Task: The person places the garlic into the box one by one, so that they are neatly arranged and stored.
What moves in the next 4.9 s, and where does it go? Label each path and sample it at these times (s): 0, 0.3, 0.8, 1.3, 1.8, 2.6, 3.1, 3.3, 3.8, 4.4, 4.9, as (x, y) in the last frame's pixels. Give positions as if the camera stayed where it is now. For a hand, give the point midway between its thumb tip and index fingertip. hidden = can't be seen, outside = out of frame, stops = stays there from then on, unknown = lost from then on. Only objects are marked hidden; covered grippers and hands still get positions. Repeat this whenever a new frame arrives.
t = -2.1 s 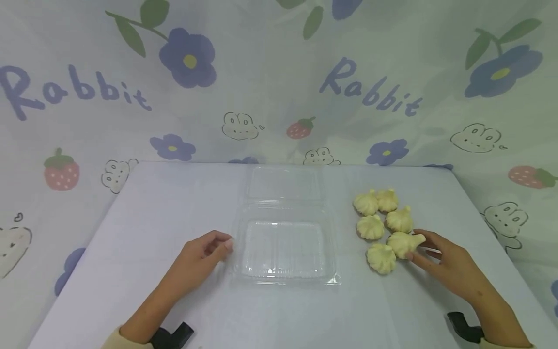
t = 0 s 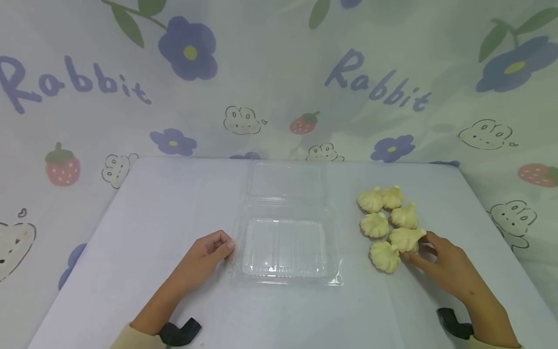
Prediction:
pale yellow garlic bulb: (405, 239) (404, 239) (405, 239) (404, 239) (404, 239) (402, 236) (399, 234) (397, 230) (370, 226) (325, 232) (289, 245)
right hand: (407, 250) (407, 250) (407, 249) (407, 249) (408, 249) (406, 245) (404, 244) (403, 241) (376, 237) (327, 239) (290, 249)

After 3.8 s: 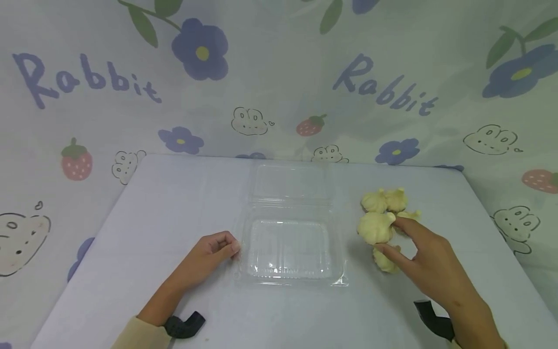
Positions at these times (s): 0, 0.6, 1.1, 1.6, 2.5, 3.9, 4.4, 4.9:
pale yellow garlic bulb: (375, 228) (330, 233) (295, 244) (275, 251) (266, 260) (262, 260) stops
right hand: (381, 238) (332, 239) (296, 249) (275, 255) (265, 262) (269, 261) (281, 254) (313, 250)

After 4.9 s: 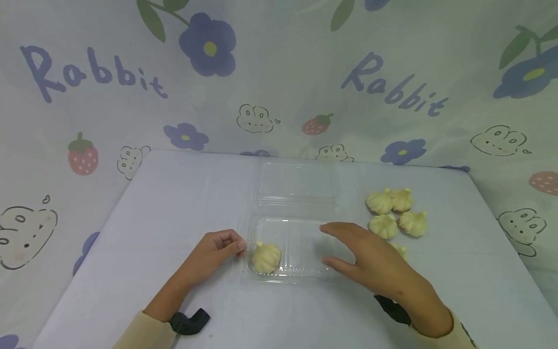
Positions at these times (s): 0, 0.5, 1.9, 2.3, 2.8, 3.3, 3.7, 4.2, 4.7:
pale yellow garlic bulb: (398, 252) (398, 252) (391, 255) (392, 256) (391, 256) (391, 257) (392, 255) (390, 254) (378, 249)
right hand: (319, 248) (364, 251) (388, 259) (388, 260) (387, 261) (387, 261) (389, 259) (387, 258) (374, 254)

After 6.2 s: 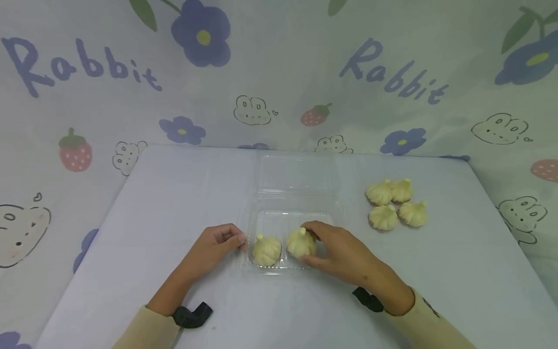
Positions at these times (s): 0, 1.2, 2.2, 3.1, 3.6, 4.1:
right hand: (298, 246) (292, 251) (292, 251) (330, 232) (371, 217) (389, 209)

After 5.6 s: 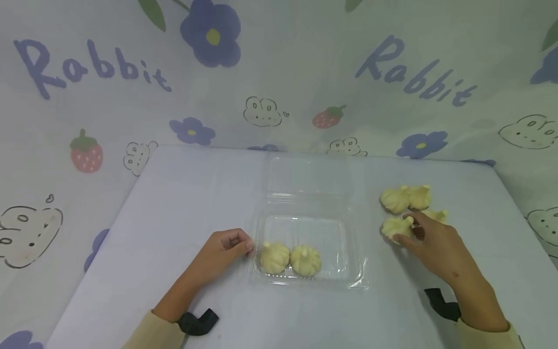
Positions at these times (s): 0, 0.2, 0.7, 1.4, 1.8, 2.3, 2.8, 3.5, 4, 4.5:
pale yellow garlic bulb: (397, 228) (398, 227) (394, 229) (357, 241) (341, 250) (335, 261) stops
right hand: (397, 226) (399, 225) (395, 231) (357, 244) (340, 252) (335, 259) (332, 264) (336, 263) (354, 254) (396, 236)

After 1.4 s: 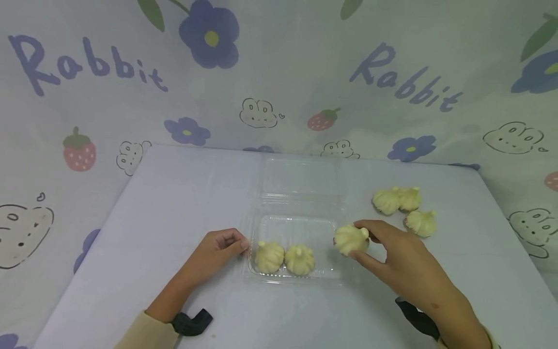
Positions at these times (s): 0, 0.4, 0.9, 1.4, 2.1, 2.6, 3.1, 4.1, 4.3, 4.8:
pale yellow garlic bulb: (350, 239) (335, 249) (329, 260) stops
right hand: (350, 243) (333, 251) (329, 257) (326, 263) (329, 261) (347, 253) (388, 235) (426, 217) (426, 217) (423, 222)

